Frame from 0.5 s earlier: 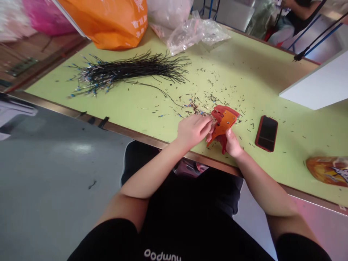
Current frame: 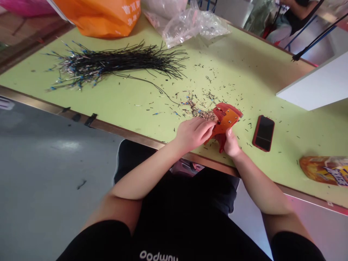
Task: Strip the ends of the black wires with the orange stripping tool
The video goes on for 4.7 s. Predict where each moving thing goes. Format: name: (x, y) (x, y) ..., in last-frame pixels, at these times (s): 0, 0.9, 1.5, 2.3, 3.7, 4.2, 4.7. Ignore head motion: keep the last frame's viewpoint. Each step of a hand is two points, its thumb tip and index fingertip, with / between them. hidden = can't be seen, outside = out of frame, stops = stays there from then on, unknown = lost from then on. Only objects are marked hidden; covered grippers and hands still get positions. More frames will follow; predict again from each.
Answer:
short black wire: (216, 123) (218, 122) (218, 122) (218, 123) (207, 117) stops
left hand: (210, 125)/(215, 125) (211, 127)/(216, 125) (210, 127)/(216, 125) (211, 128)/(217, 127) (202, 116)/(204, 117) stops

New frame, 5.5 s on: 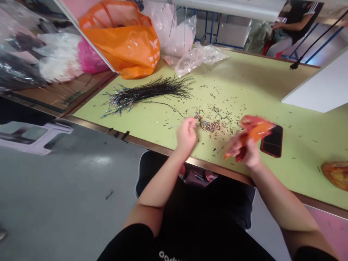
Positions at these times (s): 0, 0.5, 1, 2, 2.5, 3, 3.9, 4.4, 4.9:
orange wire stripping tool: (254, 133) (235, 129) (228, 129) (227, 129) (228, 130) (229, 129) (231, 129) (226, 136) (225, 136)
short black wire: hidden hidden (220, 131) (219, 132) hidden hidden (207, 128) (211, 128) (212, 128)
left hand: (192, 122)/(196, 123) (208, 127)/(209, 127) (214, 134)/(218, 134) (213, 135)/(219, 137) (215, 139)/(221, 142) (218, 140)/(222, 143) (206, 128)/(208, 128) stops
right hand: (253, 137)/(242, 147) (238, 133)/(221, 142) (232, 132)/(218, 142) (232, 132)/(216, 139) (230, 131)/(218, 141) (229, 133)/(218, 145) (241, 127)/(223, 142) (233, 134)/(217, 150) (229, 136)/(219, 152)

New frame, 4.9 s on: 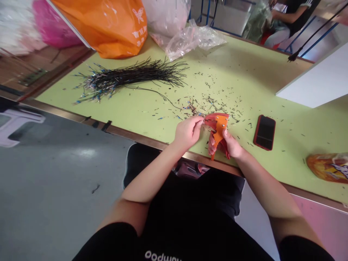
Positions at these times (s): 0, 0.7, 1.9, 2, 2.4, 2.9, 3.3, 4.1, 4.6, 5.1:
orange wire stripping tool: (220, 128) (219, 128) (225, 122) (225, 122) (225, 122) (224, 123) (220, 127) stops
short black wire: (206, 120) (203, 119) (214, 125) (215, 125) (215, 126) (201, 119) (206, 120) (206, 119) (203, 119) (203, 118)
left hand: (200, 121)/(203, 120) (197, 119)/(201, 122) (208, 128)/(212, 129) (209, 129)/(213, 131) (208, 130)/(214, 130) (198, 119)/(201, 119) (201, 121)/(203, 122) (201, 121)/(203, 120) (199, 121)/(202, 120) (194, 123)/(202, 119)
right hand: (224, 128)/(213, 145) (222, 134)/(215, 146) (225, 126)/(215, 135) (225, 126)/(215, 136) (222, 127)/(214, 138) (235, 120)/(217, 140) (231, 123)/(213, 143) (225, 127)/(212, 144) (214, 132)/(214, 146) (217, 135)/(216, 147)

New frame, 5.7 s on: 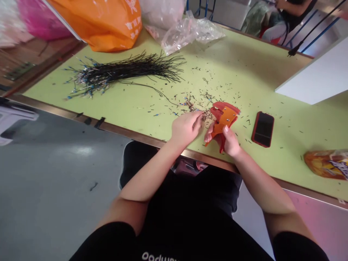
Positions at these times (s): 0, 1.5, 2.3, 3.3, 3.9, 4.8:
orange wire stripping tool: (224, 120) (219, 119) (217, 119) (206, 117) (220, 115) (216, 117)
short black wire: (203, 113) (212, 124) (210, 124) hidden (191, 107) (197, 109)
left hand: (200, 117)/(203, 115) (208, 128)/(210, 129) (208, 127)/(209, 129) (205, 121)/(202, 123) (189, 107)/(193, 107) (194, 112)/(195, 112)
right hand: (224, 125)/(211, 133) (222, 120)/(208, 129) (218, 123)/(212, 136) (202, 135)/(197, 133) (215, 127)/(211, 133) (222, 124)/(207, 136)

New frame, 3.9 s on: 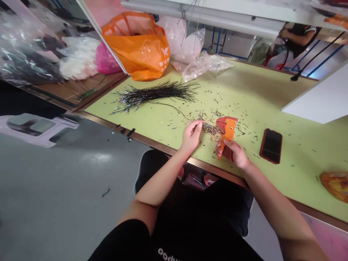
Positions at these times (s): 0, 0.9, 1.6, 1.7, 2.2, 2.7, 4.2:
short black wire: (203, 123) (208, 125) (209, 127) (210, 127) (208, 126) (210, 126) (195, 125)

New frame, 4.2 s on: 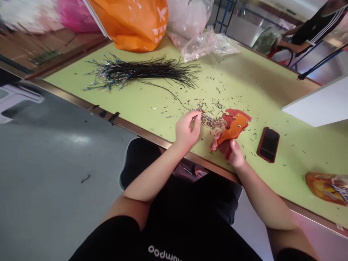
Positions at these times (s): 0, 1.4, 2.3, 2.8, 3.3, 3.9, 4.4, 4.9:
orange wire stripping tool: (234, 127) (226, 126) (228, 128) (228, 128) (228, 129) (229, 129) (228, 129) (232, 127)
short black wire: (196, 117) (218, 128) (221, 132) (221, 132) (220, 134) (220, 133) (220, 133) (208, 128)
left hand: (201, 116)/(203, 116) (213, 130)/(216, 131) (217, 135)/(219, 135) (217, 135)/(220, 135) (216, 136)/(218, 137) (216, 136)/(219, 136) (215, 137)/(220, 136) (211, 127)/(212, 128)
right hand: (233, 140)/(217, 139) (233, 141)/(211, 140) (225, 143)/(216, 149) (225, 142)/(218, 147) (234, 141)/(214, 148) (230, 141)/(214, 143) (226, 142)/(217, 148) (233, 139)/(222, 147)

